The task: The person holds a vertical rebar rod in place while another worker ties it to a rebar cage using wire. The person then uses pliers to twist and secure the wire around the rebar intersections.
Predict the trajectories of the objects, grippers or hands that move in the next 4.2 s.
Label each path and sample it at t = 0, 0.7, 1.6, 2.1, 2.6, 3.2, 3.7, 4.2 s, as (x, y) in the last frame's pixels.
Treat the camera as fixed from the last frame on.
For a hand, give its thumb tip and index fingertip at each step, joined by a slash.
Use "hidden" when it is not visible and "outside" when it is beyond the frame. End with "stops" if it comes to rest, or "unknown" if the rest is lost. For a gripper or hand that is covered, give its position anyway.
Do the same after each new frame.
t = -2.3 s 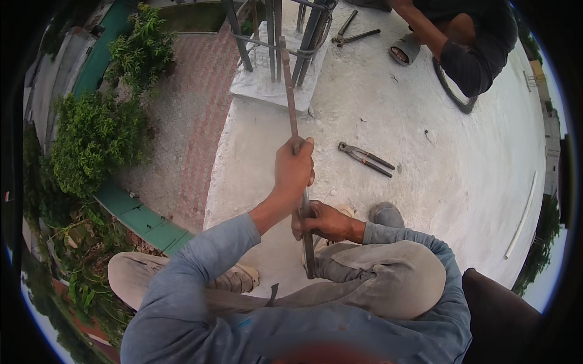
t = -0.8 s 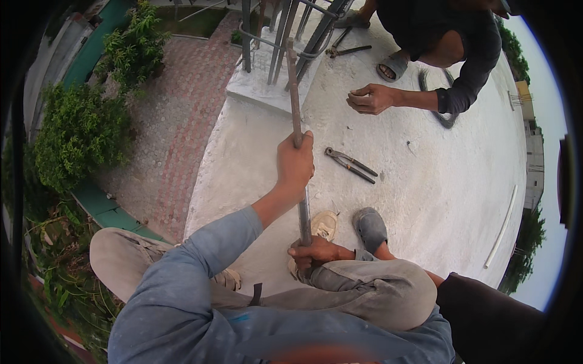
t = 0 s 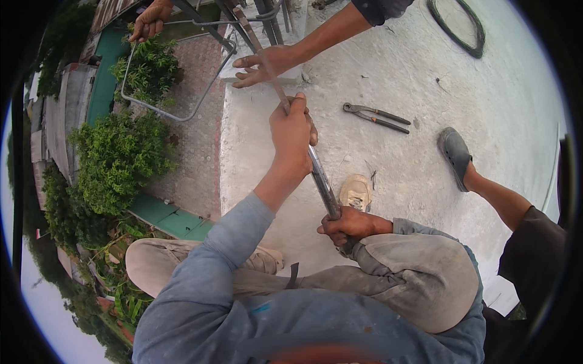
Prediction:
long steel rebar bending bar: (301, 132) (314, 133) (305, 130) (315, 117) (323, 130) stops
left hand: (302, 95)/(302, 110) (310, 93)/(313, 108) (307, 88)/(306, 103) (313, 86)/(318, 97) (320, 88)/(325, 102) stops
right hand: (321, 232)/(339, 231) (330, 231)/(340, 231) (369, 205)/(367, 184) (321, 41)/outside (306, 30)/outside (332, 214)/(332, 215) (332, 213)/(349, 220) (329, 211)/(346, 218)

